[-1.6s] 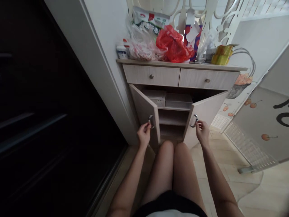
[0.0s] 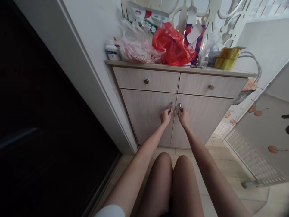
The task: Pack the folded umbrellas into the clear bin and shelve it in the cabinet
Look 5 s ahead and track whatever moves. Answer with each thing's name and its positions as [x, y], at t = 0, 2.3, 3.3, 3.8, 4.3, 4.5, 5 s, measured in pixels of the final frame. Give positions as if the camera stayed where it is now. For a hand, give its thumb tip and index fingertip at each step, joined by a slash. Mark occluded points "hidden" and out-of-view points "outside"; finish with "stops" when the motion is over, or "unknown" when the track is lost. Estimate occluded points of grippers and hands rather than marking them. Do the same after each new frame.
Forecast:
light wood cabinet door (left-hinged): [150, 119] [150, 120] [121, 129] [96, 138] [93, 133] stops
light wood cabinet door (right-hinged): [200, 122] [199, 124] [235, 147] [241, 147] [249, 146] stops
right hand: [179, 109]/[180, 111] [180, 107]/[177, 111] [268, 161]/[246, 154] unknown

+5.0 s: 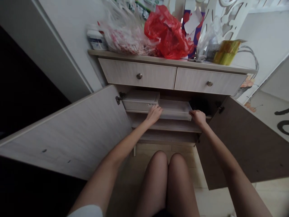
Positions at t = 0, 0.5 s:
clear plastic bin: [175, 110] [171, 151]
left hand: [160, 112]/[163, 114] [147, 160]/[155, 158]
right hand: [189, 113]/[189, 115] [195, 159]/[190, 159]

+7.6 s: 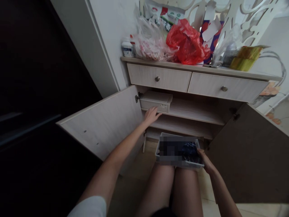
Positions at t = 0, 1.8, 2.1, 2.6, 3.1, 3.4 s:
clear plastic bin: [179, 153] [206, 141] [204, 140] [204, 141] stops
white box-shaped lid: [156, 101] [155, 121] [154, 125] [154, 126] [156, 125] [158, 127]
dark plaid folded umbrellas: [180, 150] [207, 137] [205, 137] [205, 139] [205, 142] [204, 143]
left hand: [161, 114]/[159, 108] [135, 121]/[137, 120] [134, 128]/[136, 127] [132, 129]/[136, 128] [135, 128]/[137, 126] [137, 129]/[140, 128]
right hand: [197, 148]/[190, 151] [229, 147]/[225, 146] [226, 146]/[223, 146] unknown

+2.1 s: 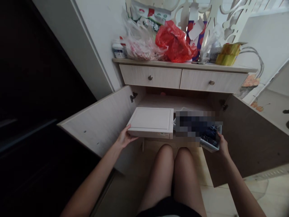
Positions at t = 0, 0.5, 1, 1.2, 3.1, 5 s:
white box-shaped lid: [151, 122] [151, 123] [153, 122] [155, 123] [177, 105] [177, 98]
left hand: [131, 127]/[134, 125] [130, 127]/[133, 126] [133, 126]/[135, 125] [135, 127]/[138, 126] [163, 108]/[160, 107] [160, 104]/[161, 106]

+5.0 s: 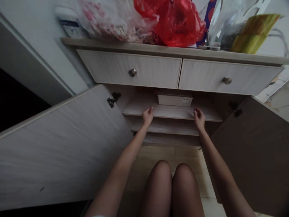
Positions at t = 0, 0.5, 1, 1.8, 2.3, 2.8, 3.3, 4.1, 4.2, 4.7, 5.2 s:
light wood cabinet door (left-hinged): [63, 151] [63, 151] [84, 151] [141, 125] [144, 122] [145, 121] stops
light wood cabinet door (right-hinged): [255, 157] [255, 157] [253, 156] [211, 133] [207, 128] [207, 124] stops

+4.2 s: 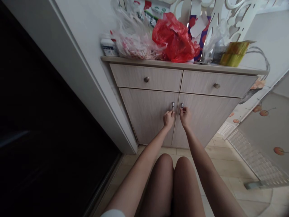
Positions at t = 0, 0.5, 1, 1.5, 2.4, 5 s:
light wood cabinet door (left-hinged): [151, 118] [151, 118] [151, 118] [151, 118] hidden [85, 140]
light wood cabinet door (right-hinged): [204, 121] [204, 121] [204, 121] [204, 121] [204, 122] [240, 145]
left hand: [173, 113]/[174, 114] [173, 113]/[174, 114] [166, 141]/[166, 134] [167, 123]/[168, 114] unknown
right hand: [181, 107]/[181, 109] [180, 106]/[181, 109] [186, 142]/[185, 134] [187, 126]/[187, 114] [179, 110]/[180, 107] [188, 102]/[185, 102]

